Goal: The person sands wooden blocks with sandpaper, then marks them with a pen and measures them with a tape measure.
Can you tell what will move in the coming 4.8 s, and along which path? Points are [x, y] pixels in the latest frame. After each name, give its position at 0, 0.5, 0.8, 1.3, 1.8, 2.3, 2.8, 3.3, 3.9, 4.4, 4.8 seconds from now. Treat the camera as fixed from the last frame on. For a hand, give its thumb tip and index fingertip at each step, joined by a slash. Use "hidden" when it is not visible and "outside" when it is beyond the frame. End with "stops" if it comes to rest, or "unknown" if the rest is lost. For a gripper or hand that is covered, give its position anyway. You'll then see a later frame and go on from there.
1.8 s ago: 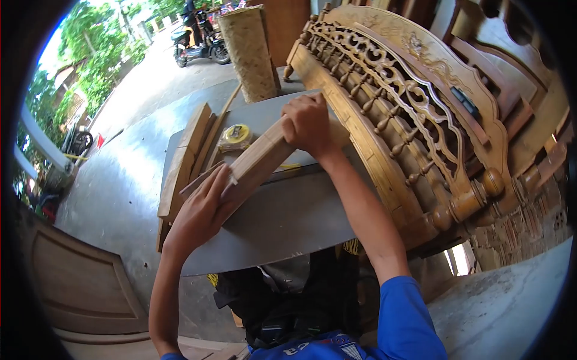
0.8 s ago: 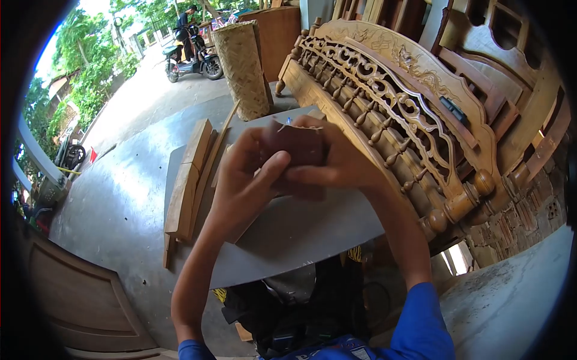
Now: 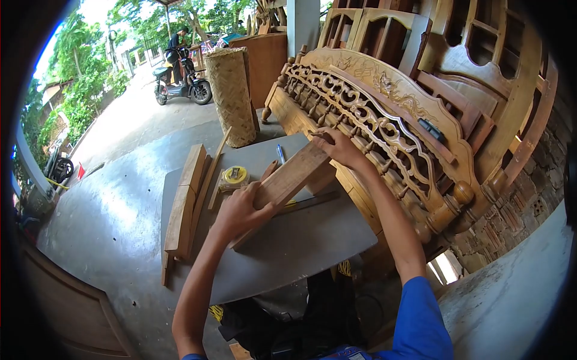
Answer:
long wooden block: [281, 186] [275, 189] [274, 190] [276, 191] [274, 190] [269, 195] [271, 194] [270, 193] [274, 199] [278, 197] [268, 201]
folded brown sandpaper: [323, 139] [317, 155] [301, 174] [313, 151] [305, 165] [290, 179] [311, 178] [300, 183] [280, 201] [331, 153] hidden
left hand: [278, 209]/[258, 186] [276, 213]/[257, 192] [274, 210]/[255, 197] [275, 214]/[257, 201] [274, 212]/[257, 200] [274, 212]/[256, 202] [274, 212]/[257, 199] [273, 210]/[255, 196] [280, 219]/[266, 203] [280, 218]/[262, 198] [275, 217]/[258, 196]
right hand: [314, 140]/[317, 135] [321, 159]/[318, 158] [310, 158]/[302, 157] [319, 147]/[307, 150] [302, 171]/[294, 161] [277, 183]/[274, 167] [301, 172]/[291, 167] [286, 176]/[287, 167] [272, 198]/[269, 178] [318, 145]/[319, 138] [299, 168]/[299, 146]

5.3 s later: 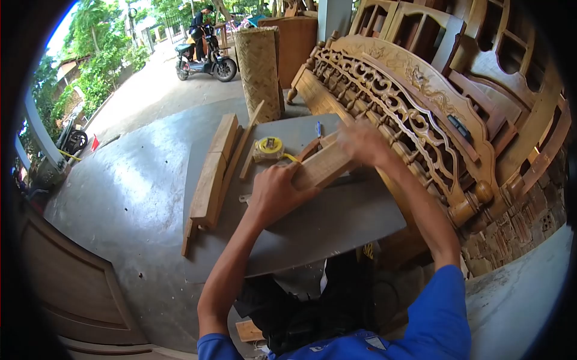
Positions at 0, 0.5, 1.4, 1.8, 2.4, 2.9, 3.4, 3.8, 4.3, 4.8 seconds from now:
long wooden block: [316, 171] [316, 170] [318, 168] [320, 166] [325, 162] [338, 157] [343, 153] [328, 164] [315, 172] [309, 177]
folded brown sandpaper: hidden hidden [337, 153] [342, 144] [349, 132] [328, 156] [302, 144] [236, 152] [311, 180] [295, 197]
left hand: [314, 191]/[298, 168] [315, 191]/[299, 168] [312, 190]/[295, 167] [314, 191]/[298, 169] [314, 186]/[299, 166] [318, 188]/[304, 165] [302, 176]/[293, 168] [249, 161]/[229, 143] [336, 189]/[329, 150] [326, 214]/[314, 170]
right hand: [336, 140]/[337, 125] [338, 136]/[341, 119] [325, 152]/[329, 126] [340, 141]/[337, 127] [334, 133]/[329, 122] [313, 167]/[301, 155] [320, 165]/[316, 115] [267, 147]/[263, 131] [341, 130]/[341, 134] [338, 129]/[338, 133]

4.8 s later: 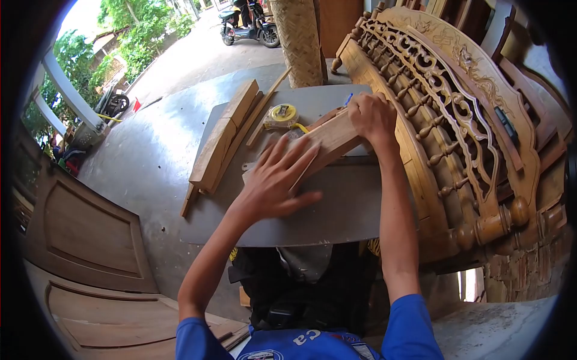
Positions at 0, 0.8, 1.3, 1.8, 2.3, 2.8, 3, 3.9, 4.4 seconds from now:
long wooden block: [316, 151] [297, 159] [304, 157] [306, 155] [298, 154] [305, 150] [300, 153] [306, 149] [331, 125]
folded brown sandpaper: [296, 171] [310, 148] [262, 116] [256, 117] stops
wooden-handled paintbrush: [320, 122] [320, 122] [320, 122] [312, 113] [312, 79] [370, 101] [356, 109] [363, 107] [228, 156]
left hand: [321, 197]/[314, 144] [332, 159]/[330, 127] [281, 92]/[270, 65] [325, 105]/[318, 102] [318, 81]/[309, 68] [286, 178]/[268, 153] [287, 177]/[268, 152] [287, 187]/[270, 151] [258, 197]/[261, 165]
right hand: [354, 100]/[357, 105] [344, 107]/[349, 110] [346, 108]/[350, 110] [351, 104]/[352, 107] [311, 108]/[310, 93] [361, 116]/[353, 102] [353, 121]/[351, 106] [357, 110]/[360, 100] [248, 160]/[248, 137]

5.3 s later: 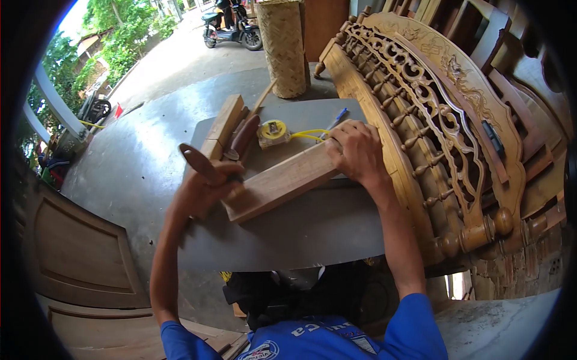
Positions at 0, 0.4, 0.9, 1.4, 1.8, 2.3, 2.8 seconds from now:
wooden-handled paintbrush: [214, 175] [209, 151] [245, 178] [259, 149] [314, 133] [274, 135] [386, 120]
left hand: [234, 187]/[237, 170] [236, 167]/[239, 146] [266, 206]/[270, 190] [275, 174]/[268, 161] [266, 201]/[247, 166] [264, 212]/[246, 181] [262, 210]/[240, 180]
right hand: [331, 143]/[335, 136] [331, 142]/[335, 139] [332, 141]/[335, 137] [316, 157]/[317, 129] [299, 139]/[300, 138] [272, 137]/[278, 136] [373, 114]/[377, 109]

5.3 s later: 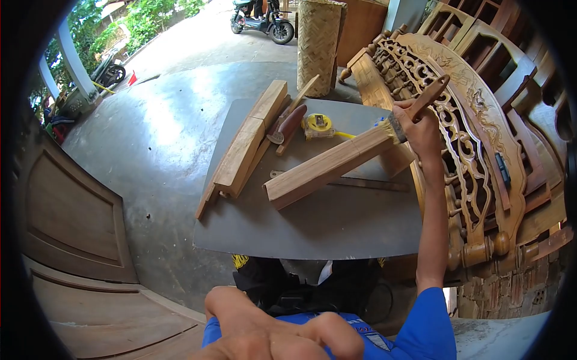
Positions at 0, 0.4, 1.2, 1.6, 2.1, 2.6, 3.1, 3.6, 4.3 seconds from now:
long wooden block: [332, 164] [332, 164] [332, 164] [332, 164] [326, 167] [327, 167] [326, 166] [335, 168] [340, 177]
wooden-handled paintbrush: hidden [411, 113] [412, 111] [422, 108] [376, 118] [371, 109] [392, 113] [426, 116] [419, 144]

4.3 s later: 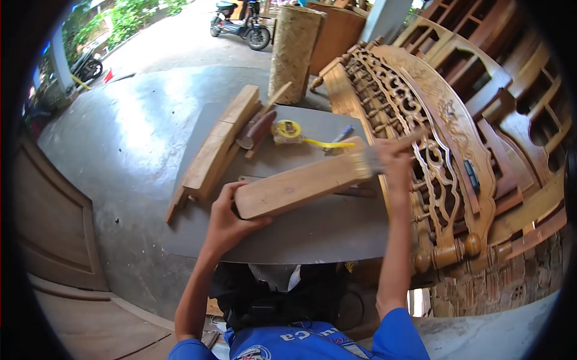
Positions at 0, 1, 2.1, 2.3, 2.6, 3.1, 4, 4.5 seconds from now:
long wooden block: [308, 183] [323, 177] [317, 180] [334, 166] [315, 191] [327, 241] [321, 239] [321, 239]
wooden-handled paintbrush: [388, 151] [276, 171] [398, 152] [342, 187] [409, 154] [422, 193] [447, 201] [445, 233]
steel ruler: [347, 192] [347, 192] [347, 192] [347, 192] [347, 192] [347, 192] [341, 175] [354, 121]
left hand: [269, 222]/[248, 184] [270, 219]/[247, 180] [284, 221]/[267, 192] [291, 222]/[269, 174] [283, 238]/[274, 200] [277, 272]/[270, 240] [308, 188]/[306, 178] [345, 132]/[339, 126]
right hand: [371, 144]/[366, 148] [261, 176]/[256, 172] [383, 143]/[385, 138] [310, 183]/[308, 173] [397, 142]/[394, 141] [416, 179]/[414, 174] [445, 189]/[444, 179] [445, 225]/[444, 217]

